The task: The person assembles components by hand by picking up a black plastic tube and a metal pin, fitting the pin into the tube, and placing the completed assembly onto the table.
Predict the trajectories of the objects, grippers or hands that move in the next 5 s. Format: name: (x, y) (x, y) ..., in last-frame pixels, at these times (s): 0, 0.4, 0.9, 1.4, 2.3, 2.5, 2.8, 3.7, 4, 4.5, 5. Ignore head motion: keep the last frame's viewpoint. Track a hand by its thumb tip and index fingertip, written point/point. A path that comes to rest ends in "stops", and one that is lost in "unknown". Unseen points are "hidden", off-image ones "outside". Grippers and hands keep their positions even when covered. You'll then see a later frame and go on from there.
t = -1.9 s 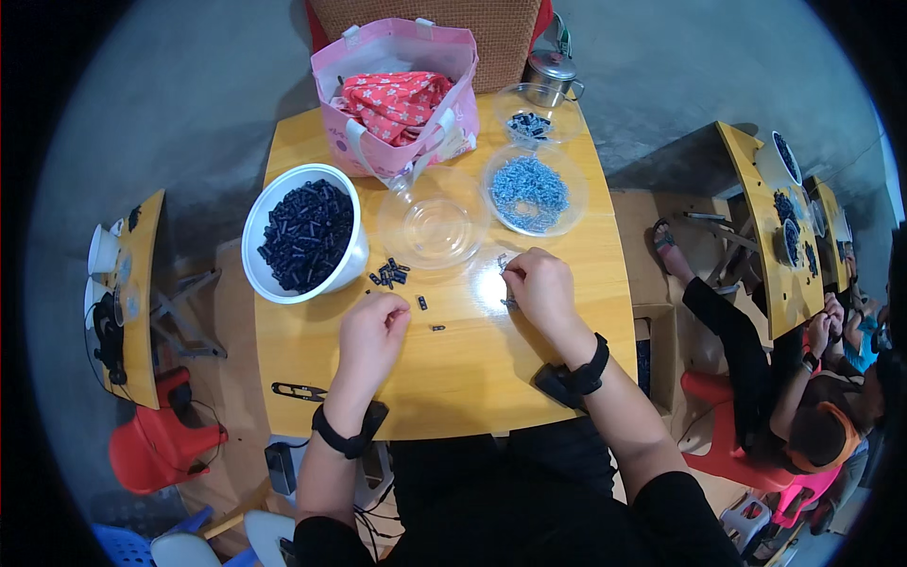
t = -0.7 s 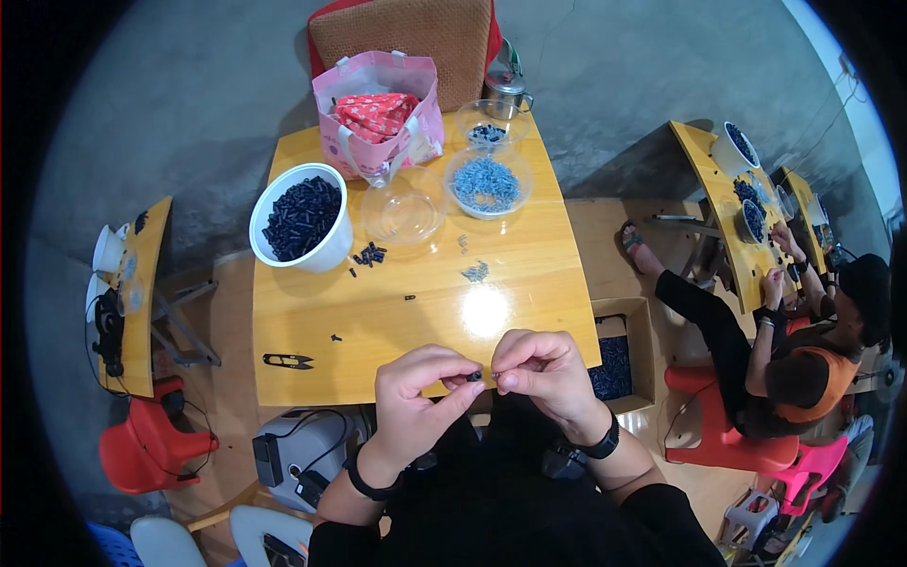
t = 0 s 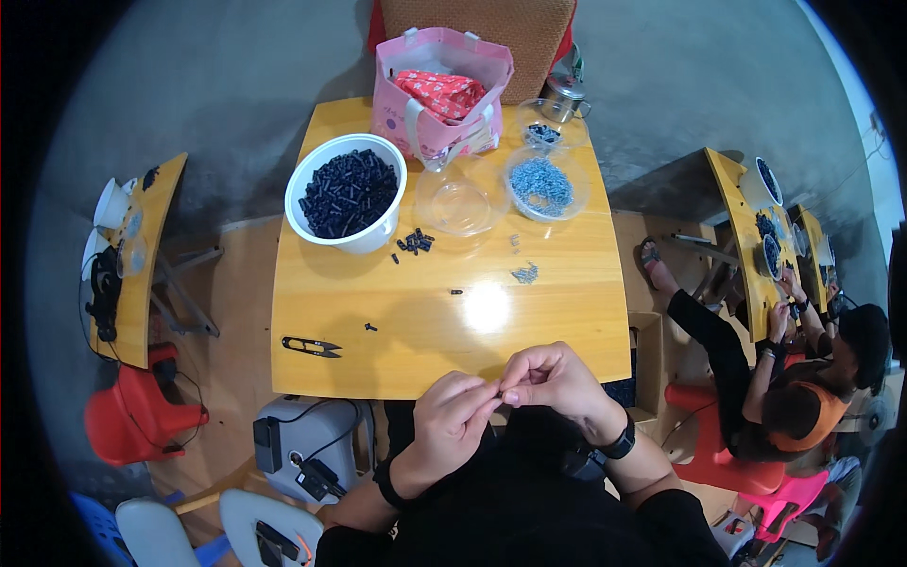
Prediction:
black plastic tube: (473, 376) (442, 372) (424, 359) (512, 394) (577, 420) (568, 417) (561, 408) hidden hidden hidden hidden
small black plastic insert: (456, 292) (456, 292) (490, 328) (545, 385) (590, 420) (580, 418) (572, 408) hidden hidden hidden hidden
small pile of black plastic parts: (415, 242) (415, 242) (415, 242) (415, 242) (415, 242) (415, 242) (415, 242) (415, 242) (415, 242) (415, 242) (442, 260)
left hand: (496, 397)/(495, 387) (446, 381)/(445, 370) (428, 368)/(423, 353) (503, 395)/(507, 379) (567, 424)/(572, 410) (562, 420)/(563, 409) (556, 412)/(556, 398) (420, 316)/(414, 301) (391, 274)/(384, 258) (411, 283)/(409, 270) (439, 273)/(440, 251)
right hand: (506, 397)/(506, 390) (450, 373)/(454, 372) (457, 298)/(464, 293) (553, 384)/(545, 374) (589, 411)/(580, 409) (581, 411)/(569, 406) (571, 402)/(542, 399) (645, 368)/(651, 356) (567, 302)/(573, 293) (518, 257)/(518, 260) (533, 275)/(536, 273)

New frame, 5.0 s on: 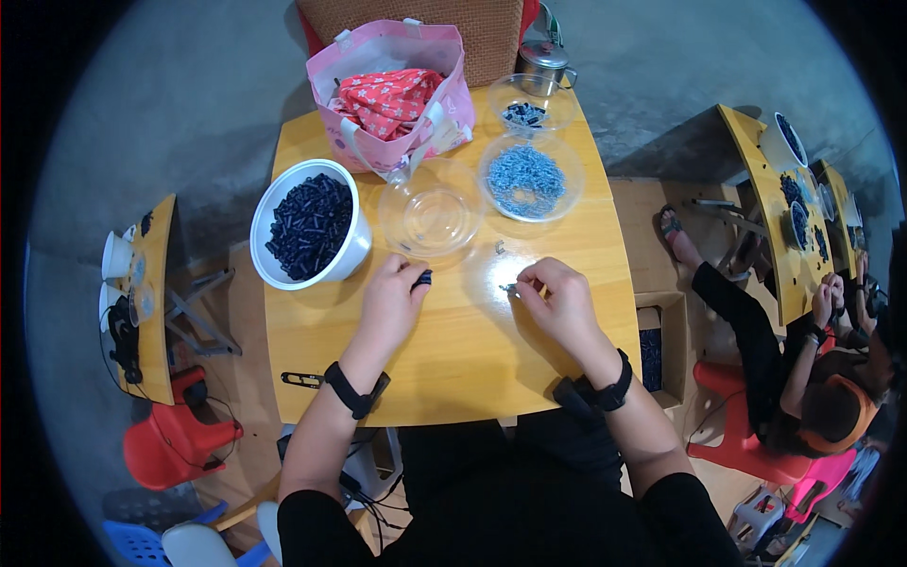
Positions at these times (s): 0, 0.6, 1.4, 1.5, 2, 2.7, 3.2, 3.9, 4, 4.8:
black plastic tube: hidden hidden (481, 381) (507, 428) (509, 456) (467, 421) (425, 386) (482, 443) (483, 446) (535, 486)
small black plastic insert: hidden hidden (473, 277) (473, 277) (473, 277) (473, 277) (480, 324) (498, 451) (500, 455) (548, 494)
small pile of black plastic parts: (422, 278) (443, 302) stops
left hand: (424, 289)/(422, 266) (413, 270)/(402, 255) (478, 380)/(478, 349) (508, 430)/(514, 405) (488, 457)/(497, 438) (460, 424)/(466, 418) (414, 391)/(419, 377) (475, 455)/(475, 431) (478, 458)/(479, 435) (532, 490)/(536, 474)
right hand: (523, 284)/(526, 281) (562, 326)/(557, 318) (551, 378)/(549, 373) (544, 433)/(547, 421) (525, 475)/(532, 468) (473, 428)/(474, 421) (478, 274)/(479, 270) (507, 452)/(500, 433) (510, 457)/(504, 438) (558, 501)/(558, 483)

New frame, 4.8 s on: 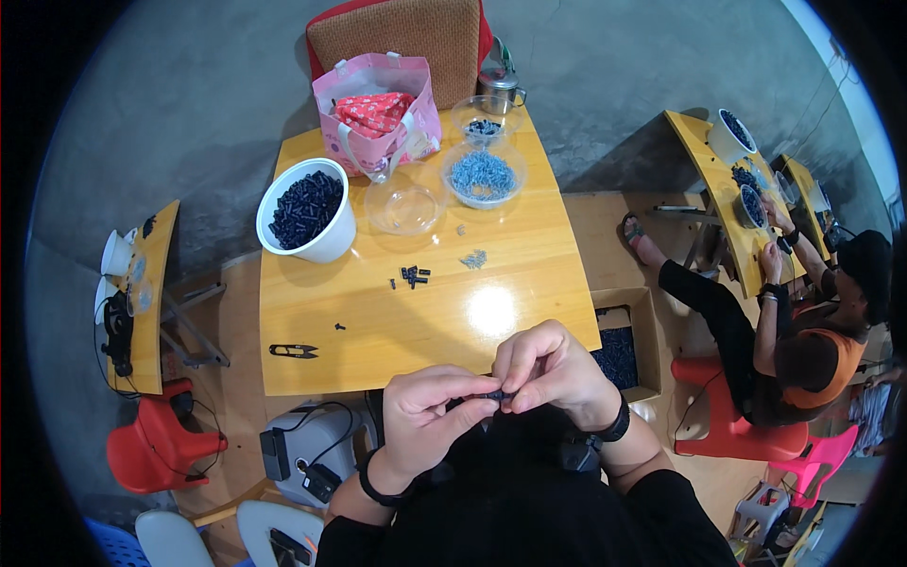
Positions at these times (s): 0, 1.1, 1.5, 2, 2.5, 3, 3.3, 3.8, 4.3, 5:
black plastic tube: hidden hidden hidden hidden hidden hidden hidden (468, 302) (502, 365) (394, 361)
left hand: (490, 404)/(490, 384) (511, 411)/(509, 387) (502, 382)/(502, 359) (393, 294)/(384, 285) (396, 307)/(392, 297) (401, 293)/(397, 284) (421, 282)/(423, 277) (467, 306)/(471, 297) (489, 362)/(492, 347) (382, 360)/(387, 353)
right hand: (514, 409)/(511, 390) (522, 419)/(478, 395) (522, 389)/(494, 372) (605, 316)/(614, 296) (476, 245)/(478, 241) (483, 257)/(488, 250) (486, 257)/(488, 253) (504, 315)/(507, 308) (514, 373)/(523, 358) (430, 310)/(435, 303)

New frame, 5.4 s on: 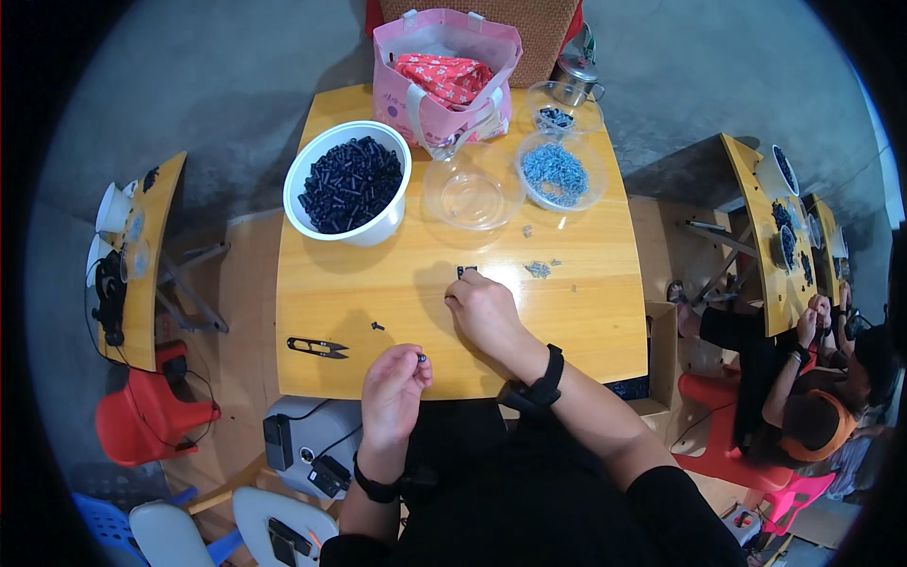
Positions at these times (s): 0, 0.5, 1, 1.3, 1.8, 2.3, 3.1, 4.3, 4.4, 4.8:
black plastic tube: (421, 357) (524, 394) (603, 421) (620, 435) (634, 445) (647, 464) hidden hidden hidden hidden
black plastic tube: hidden hidden hidden hidden hidden hidden hidden (497, 320) (525, 336) (571, 378)
small black plastic insert: (481, 329) (547, 399) (625, 428) (653, 439) (668, 449) (677, 464) hidden hidden hidden hidden
left hand: (407, 355)/(416, 346) (508, 394)/(509, 378) (596, 427)/(596, 407) (626, 445)/(625, 428) (643, 454)/(648, 438) (648, 471)/(653, 454) (504, 353)/(503, 342) (494, 326)/(496, 319) (522, 343)/(522, 331) (571, 389)/(571, 370)
right hand: (450, 300)/(454, 298) (548, 397)/(549, 387) (612, 426)/(616, 407) (640, 442)/(638, 412) (644, 458)/(636, 423) (664, 475)/(623, 453) (661, 368)/(663, 361) (567, 301)/(567, 296) (571, 310)/(568, 306) (607, 394)/(605, 385)

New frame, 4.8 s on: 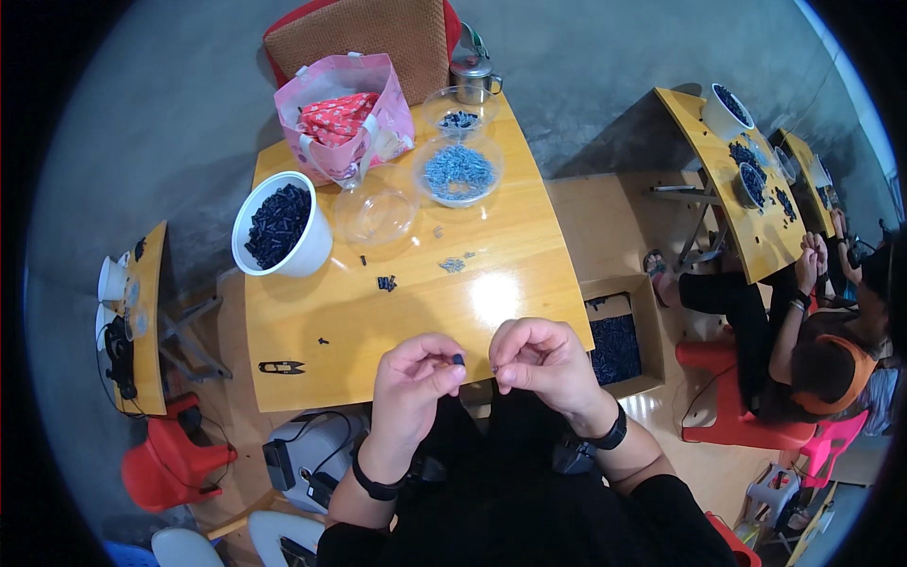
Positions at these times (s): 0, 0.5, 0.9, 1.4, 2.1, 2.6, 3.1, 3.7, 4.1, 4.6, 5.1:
black plastic tube: (458, 360) (467, 389) (450, 393) (406, 395) (351, 375) (319, 362) (367, 398) (509, 422) (539, 416) (519, 414) (510, 407)
small black plastic insert: (363, 259) (363, 259) (363, 259) (363, 259) (363, 259) (367, 299) (379, 382) (528, 425) (558, 418) (536, 413) (518, 406)
left hand: (459, 370)/(459, 352) (449, 392)/(456, 376) (438, 393)/(442, 378) (400, 401)/(404, 390) (359, 383)/(360, 373) (313, 369)/(314, 354) (365, 410)/(353, 388) (504, 428)/(502, 406) (531, 425)/(529, 401) (509, 422)/(509, 402) (507, 413)/(506, 394)
right hand: (499, 372)/(496, 363) (483, 405)/(487, 398) (462, 401)/(465, 389) (406, 402)/(414, 384) (362, 384)/(371, 370) (369, 273)/(375, 273) (397, 382)/(397, 372) (544, 419)/(541, 414) (573, 418)/(573, 405) (550, 414)/(550, 399) (529, 402)/(527, 393)

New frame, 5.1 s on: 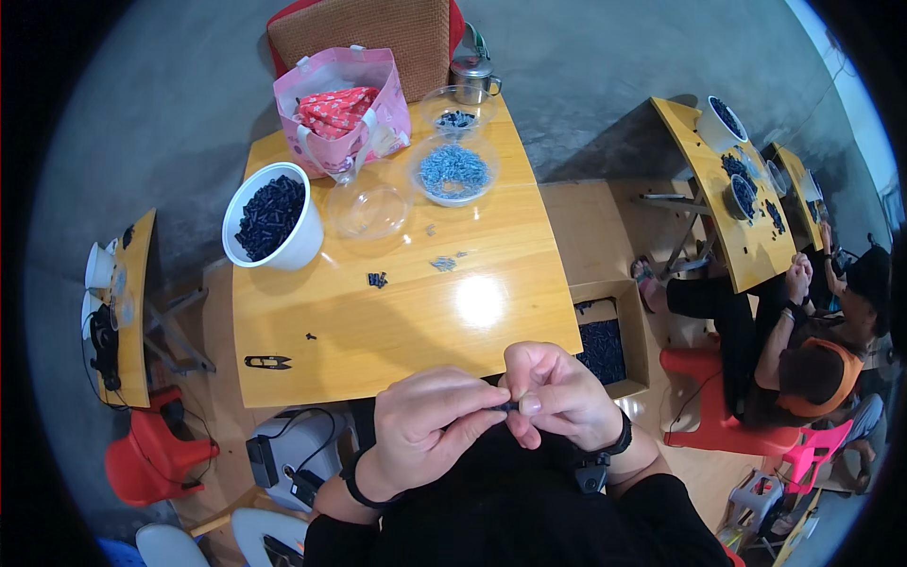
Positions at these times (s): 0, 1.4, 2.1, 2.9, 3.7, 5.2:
black plastic tube: hidden hidden hidden hidden (377, 288) (446, 449)
left hand: (502, 412)/(502, 393) (498, 412)/(496, 397) (495, 393)/(493, 378) (392, 297)/(386, 271) (382, 295)/(374, 285) (444, 451)/(443, 442)
right hand: (525, 401)/(522, 393) (525, 393)/(470, 402) (541, 378)/(517, 384) (473, 263)/(475, 255) (513, 313)/(512, 307) (456, 453)/(464, 442)

